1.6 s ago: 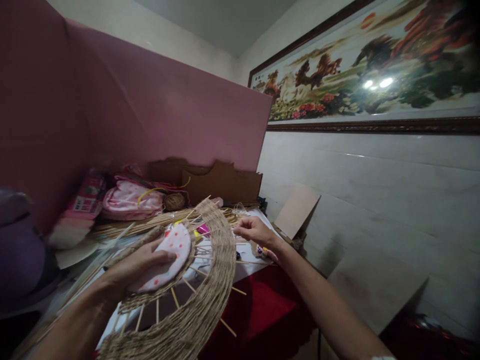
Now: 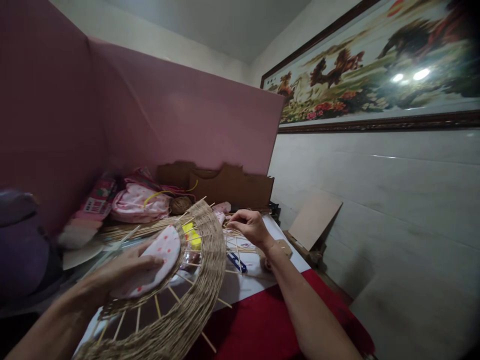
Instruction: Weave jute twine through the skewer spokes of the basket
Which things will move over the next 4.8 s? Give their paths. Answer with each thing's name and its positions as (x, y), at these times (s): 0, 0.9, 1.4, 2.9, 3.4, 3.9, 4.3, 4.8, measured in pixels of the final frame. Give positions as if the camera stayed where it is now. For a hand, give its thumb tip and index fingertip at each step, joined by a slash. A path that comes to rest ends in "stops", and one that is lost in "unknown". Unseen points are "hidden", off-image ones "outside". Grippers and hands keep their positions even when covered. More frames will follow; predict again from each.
fan-shaped woven jute basket with skewer spokes: hidden (194, 277) (184, 308) (176, 334) (177, 339) (179, 341) (179, 344) (184, 347)
right hand: (227, 224)/(230, 225) (228, 222)/(225, 224) (210, 246)/(210, 245) (204, 249)/(207, 250) (206, 247)/(206, 251) (205, 246)/(208, 248) (203, 248)/(207, 252) (200, 245)/(206, 247)

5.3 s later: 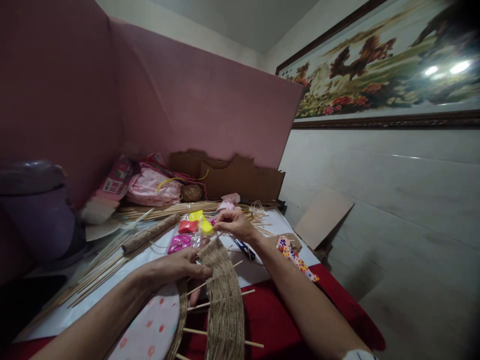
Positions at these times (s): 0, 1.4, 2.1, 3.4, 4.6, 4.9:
fan-shaped woven jute basket with skewer spokes: (198, 320) (196, 302) (199, 304) (200, 307) (199, 303) (199, 303)
left hand: (214, 272)/(216, 277) (204, 246)/(209, 251) (195, 231)/(187, 243) (196, 240)/(192, 241) (202, 229)/(197, 240) (209, 225)/(205, 234)

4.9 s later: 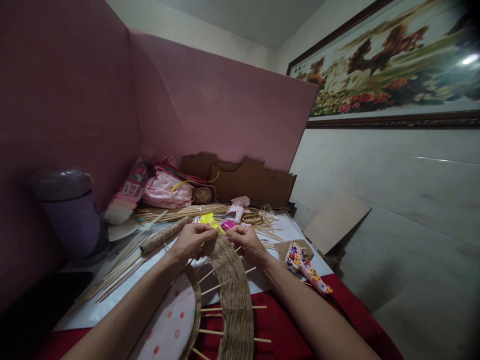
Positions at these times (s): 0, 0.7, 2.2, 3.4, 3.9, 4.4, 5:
fan-shaped woven jute basket with skewer spokes: (212, 306) (212, 305) (208, 305) (206, 300) stops
left hand: (221, 230)/(217, 239) (219, 223)/(218, 232) (216, 257)/(226, 240) (211, 258)/(221, 239) (212, 259)/(224, 240) (217, 262)/(226, 242) (215, 262)/(227, 241)
right hand: (226, 231)/(230, 239) (226, 232)/(230, 239) (233, 224)/(227, 237) (229, 235)/(230, 237) (229, 228)/(229, 231) (226, 221)/(226, 223) (223, 220)/(222, 222)

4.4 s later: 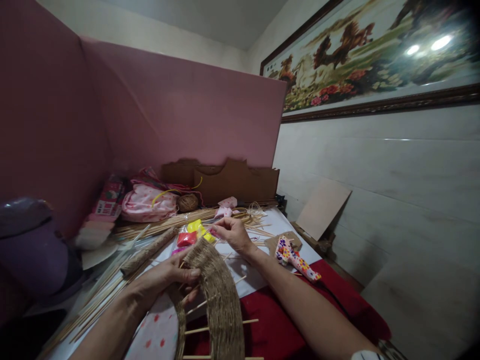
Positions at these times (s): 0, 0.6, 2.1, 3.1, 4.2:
left hand: (203, 273)/(213, 249) (201, 274)/(213, 249) (199, 272)/(210, 240) (202, 276)/(210, 241) (197, 275)/(200, 235)
right hand: (211, 228)/(212, 229) (208, 228)/(208, 230) (216, 242)/(214, 241) (200, 224)/(201, 225) (214, 255)/(213, 252)

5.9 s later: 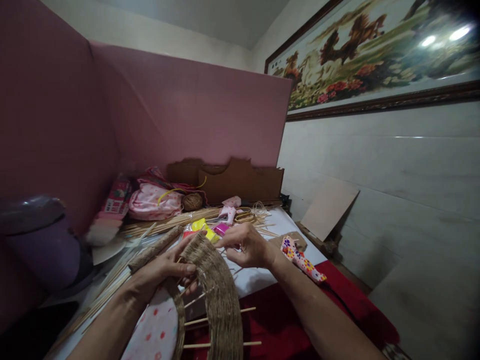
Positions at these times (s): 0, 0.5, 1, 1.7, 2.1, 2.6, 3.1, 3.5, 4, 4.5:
fan-shaped woven jute basket with skewer spokes: (197, 308) (194, 308) (191, 307) (185, 302) (185, 301) (182, 298) (180, 295) (180, 292) (183, 292) (184, 289)
left hand: (196, 270)/(202, 232) (192, 266)/(201, 229) (186, 263)/(195, 225) (176, 254)/(188, 225) (178, 252)/(187, 223) (169, 248)/(173, 220) (159, 242)/(162, 224) (156, 241)/(154, 239) (154, 237)/(151, 233) (151, 237)/(149, 219)
right hand: (230, 248)/(215, 251) (225, 244)/(218, 247) (227, 248)/(218, 248) (223, 253)/(217, 253) (221, 255)/(217, 257) (222, 251)/(215, 250) (223, 244)/(217, 243) (222, 251)/(214, 249) (221, 247)/(217, 246) (224, 243)/(217, 244)

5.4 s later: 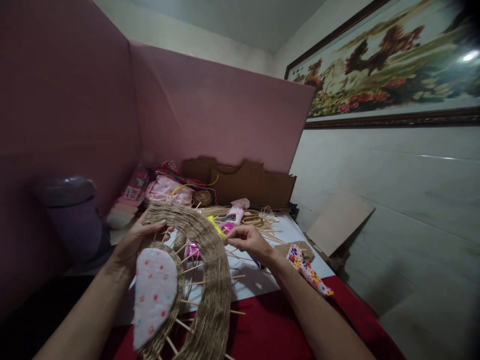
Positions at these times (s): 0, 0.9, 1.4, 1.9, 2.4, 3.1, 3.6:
fan-shaped woven jute basket with skewer spokes: (192, 280) (194, 282) (208, 280) (249, 242) (265, 224) (263, 223) (271, 216)
long roll of jute twine: hidden hidden hidden (182, 237) (160, 235) (165, 232) (166, 235)
left hand: (168, 225)/(168, 208) (172, 227)/(172, 210) (165, 211)/(177, 212) (190, 248)/(183, 230) (180, 242)/(188, 239) (185, 241)/(188, 240) (189, 243)/(190, 245)
right hand: (227, 242)/(224, 244) (226, 239)/(234, 246) (230, 234)/(232, 239) (266, 212)/(262, 212) (280, 206)/(275, 212) (282, 206)/(276, 209) (290, 204)/(283, 210)

